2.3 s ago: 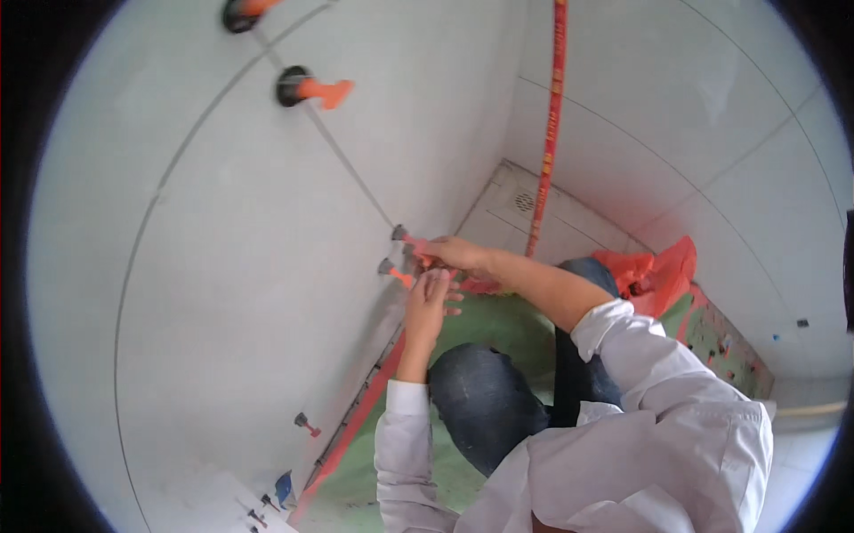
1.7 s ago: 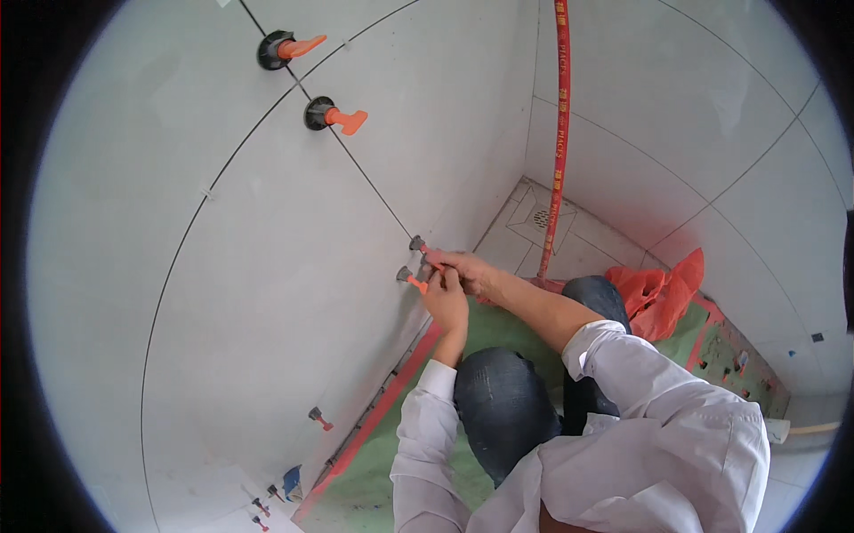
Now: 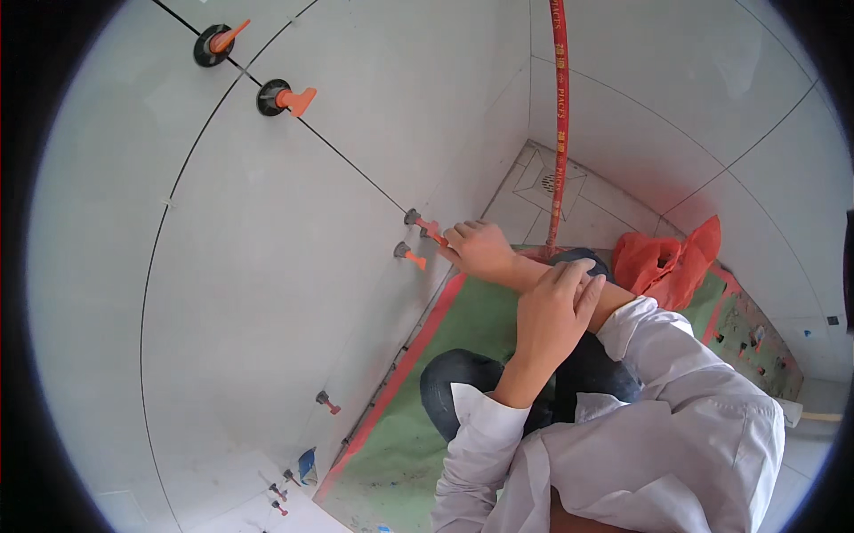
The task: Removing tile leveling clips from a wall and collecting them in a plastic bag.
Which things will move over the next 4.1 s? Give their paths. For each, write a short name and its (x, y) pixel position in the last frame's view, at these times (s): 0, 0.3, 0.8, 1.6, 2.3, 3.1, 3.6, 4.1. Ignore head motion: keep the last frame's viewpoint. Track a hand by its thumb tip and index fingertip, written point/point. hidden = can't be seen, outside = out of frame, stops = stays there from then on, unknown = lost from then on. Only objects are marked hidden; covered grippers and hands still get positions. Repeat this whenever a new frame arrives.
faded red and black leveling clip: (420, 223) (418, 220) (412, 222) (413, 223) (680, 249) hidden hidden hidden
left hand: (599, 280)/(586, 266) (560, 263)/(556, 257) (440, 216)/(447, 216) (481, 245)/(467, 255) (398, 279)/(405, 292) (418, 291)/(427, 296) (421, 298)/(425, 300) (418, 267)/(427, 268)
right hand: (441, 248)/(454, 241) (437, 213)/(446, 224) (406, 223)/(423, 228) (427, 228)/(441, 223) (687, 256)/(688, 253) (661, 260)/(663, 259) (674, 311)/(677, 302) (442, 244)/(447, 254)

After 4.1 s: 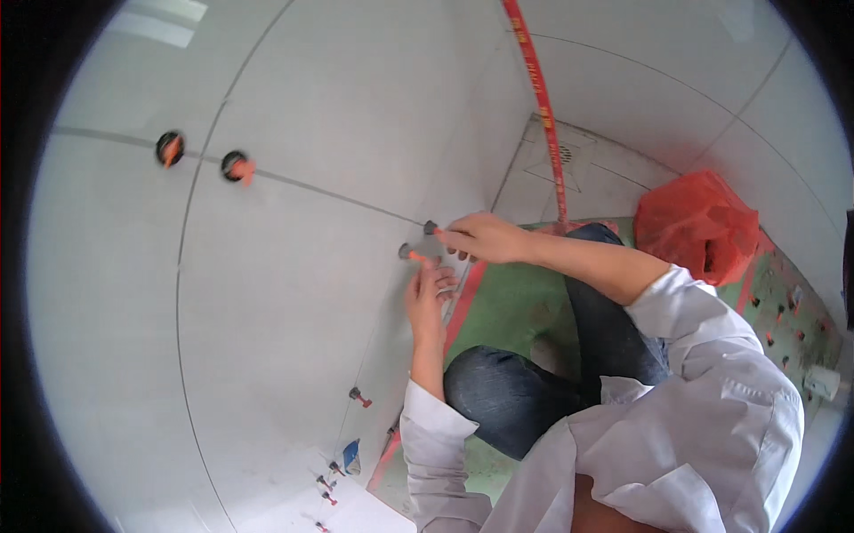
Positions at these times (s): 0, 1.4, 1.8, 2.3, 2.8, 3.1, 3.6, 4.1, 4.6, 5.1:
orange and black leveling clip: (411, 253) (418, 247) (412, 253) (410, 251) (415, 251) (462, 264) (718, 244) hidden hidden hidden
left hand: (429, 261)/(441, 259) (456, 274)/(463, 279) (428, 287)/(437, 287) (498, 280)/(490, 276) (493, 280)/(487, 278) (501, 272)/(493, 267) (562, 309)/(557, 289) (444, 245)/(450, 242) (249, 170)/(298, 152) (285, 149)/(304, 165)
right hand: (446, 237)/(456, 245) (422, 253)/(441, 256) (421, 256)/(433, 268) (425, 256)/(438, 253) (428, 257)/(438, 265) (482, 264)/(484, 261) (730, 238)/(727, 242) (635, 199)/(640, 201) (233, 150)/(272, 177) (256, 170)/(292, 155)

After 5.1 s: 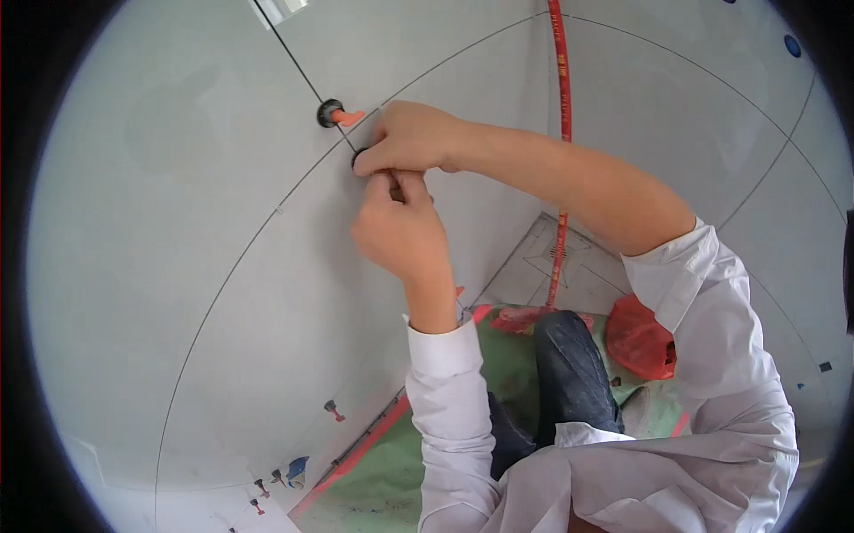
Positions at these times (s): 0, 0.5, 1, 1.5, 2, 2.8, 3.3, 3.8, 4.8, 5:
orange and black leveling clip: (363, 163) (362, 158) (556, 187) (683, 345) hidden hidden hidden hidden hidden hidden
orange and black leveling clip: (338, 116) (338, 116) (338, 116) (338, 116) (338, 116) (336, 115) (399, 112) hidden hidden hidden
orange and black leveling clip: (459, 292) (459, 292) (459, 292) (459, 292) (459, 292) (459, 292) (459, 292) (459, 292) (449, 273) (447, 275)
left hand: (404, 163)/(408, 181) (451, 214)/(454, 236) (427, 219)/(431, 225) (467, 201)/(468, 216) (392, 165)/(415, 184) (363, 112)/(377, 143) (424, 204)/(423, 218) (499, 249)/(499, 262) (463, 282)/(469, 292) (462, 287)/(463, 297)
right hand: (371, 166)/(403, 170) (388, 168)/(411, 167) (575, 198)/(593, 210) (682, 339)/(688, 345) (525, 171)/(527, 151) (346, 131)/(351, 113) (405, 136)/(397, 117) (684, 319)/(687, 318) (437, 282)/(452, 282) (441, 284)/(455, 283)

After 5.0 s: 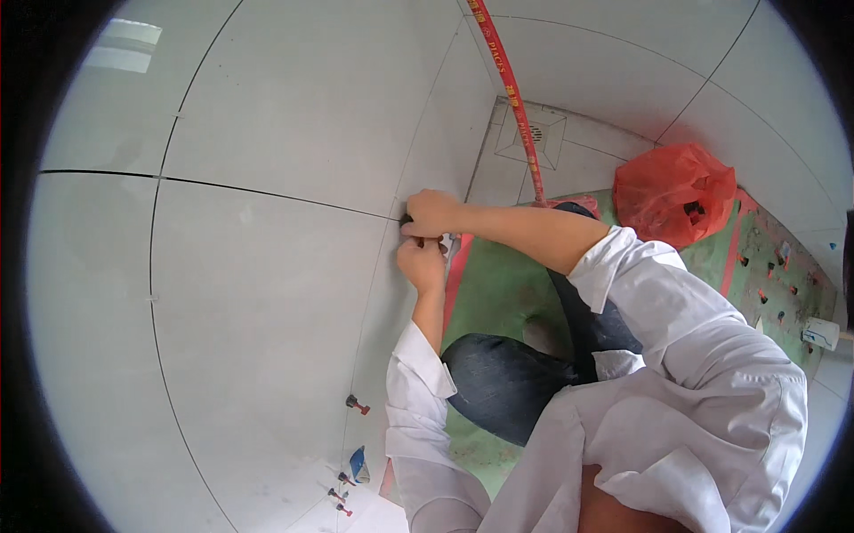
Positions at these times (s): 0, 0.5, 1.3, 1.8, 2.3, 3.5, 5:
left hand: (431, 225)/(437, 236) (531, 234)/(511, 224) (592, 238)/(573, 220) (417, 217)/(422, 234) (401, 221)/(422, 211) (595, 186)/(577, 178) (597, 196)/(578, 187)
right hand: (407, 233)/(423, 223) (424, 238)/(439, 224) (420, 236)/(422, 226) (421, 227)/(428, 234) (423, 221)/(422, 237) (417, 224)/(423, 234) (424, 232)/(435, 223)

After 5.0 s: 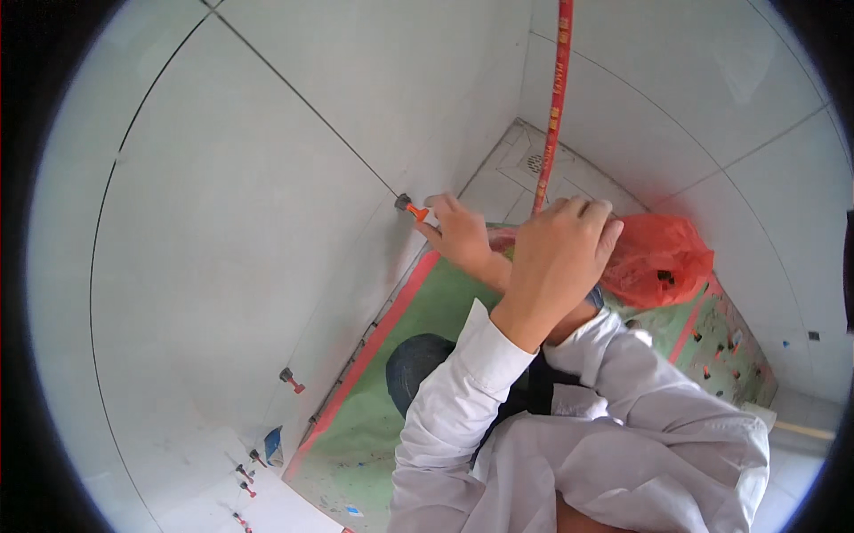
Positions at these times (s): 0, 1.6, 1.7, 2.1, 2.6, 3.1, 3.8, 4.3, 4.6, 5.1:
right hand: (415, 219)/(428, 214) (409, 212)/(414, 220) (412, 209)/(411, 226) (411, 223)/(424, 214) (410, 209)/(412, 224) (411, 225)/(422, 212) (417, 203)/(425, 211) (417, 212)/(426, 213) (417, 213)/(427, 213) (413, 204)/(414, 222)

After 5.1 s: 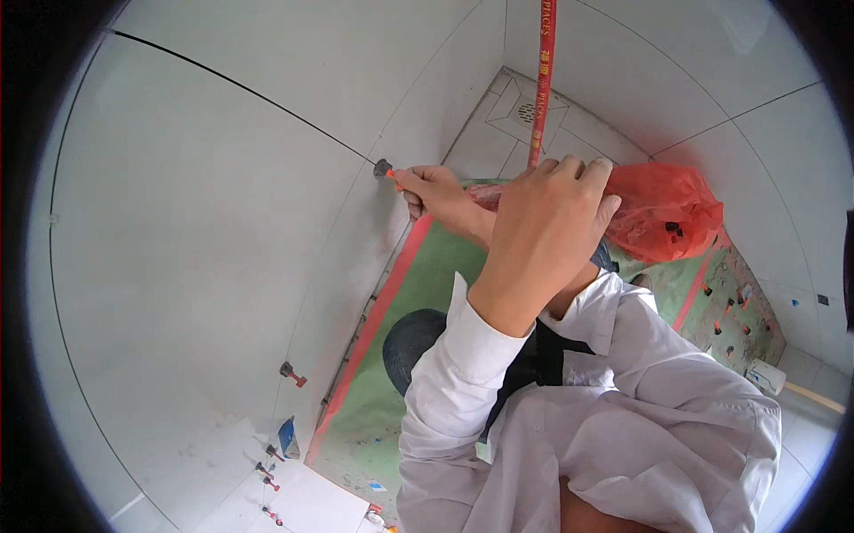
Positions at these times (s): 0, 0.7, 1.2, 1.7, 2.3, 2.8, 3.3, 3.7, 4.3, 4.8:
orange and black leveling clip: (388, 172) (387, 171) (383, 180) (393, 178) (391, 178) (424, 166) (492, 146) (497, 150) (500, 159) (493, 158)
left hand: (611, 200)/(599, 168) (600, 215)/(591, 174) (585, 209)/(575, 168) (585, 214)/(576, 169) (588, 212)/(580, 169) (491, 129)/(476, 107) (478, 137)/(476, 127) (481, 136)/(484, 132) (478, 142)/(483, 139) (468, 139)/(470, 134)
right hand: (395, 171)/(398, 190) (395, 182)/(410, 183) (398, 177)/(406, 192) (408, 179)/(412, 191) (404, 186)/(415, 185) (453, 166)/(451, 160) (500, 168)/(499, 152) (506, 178)/(504, 164) (509, 188)/(510, 183) (503, 186)/(503, 183)

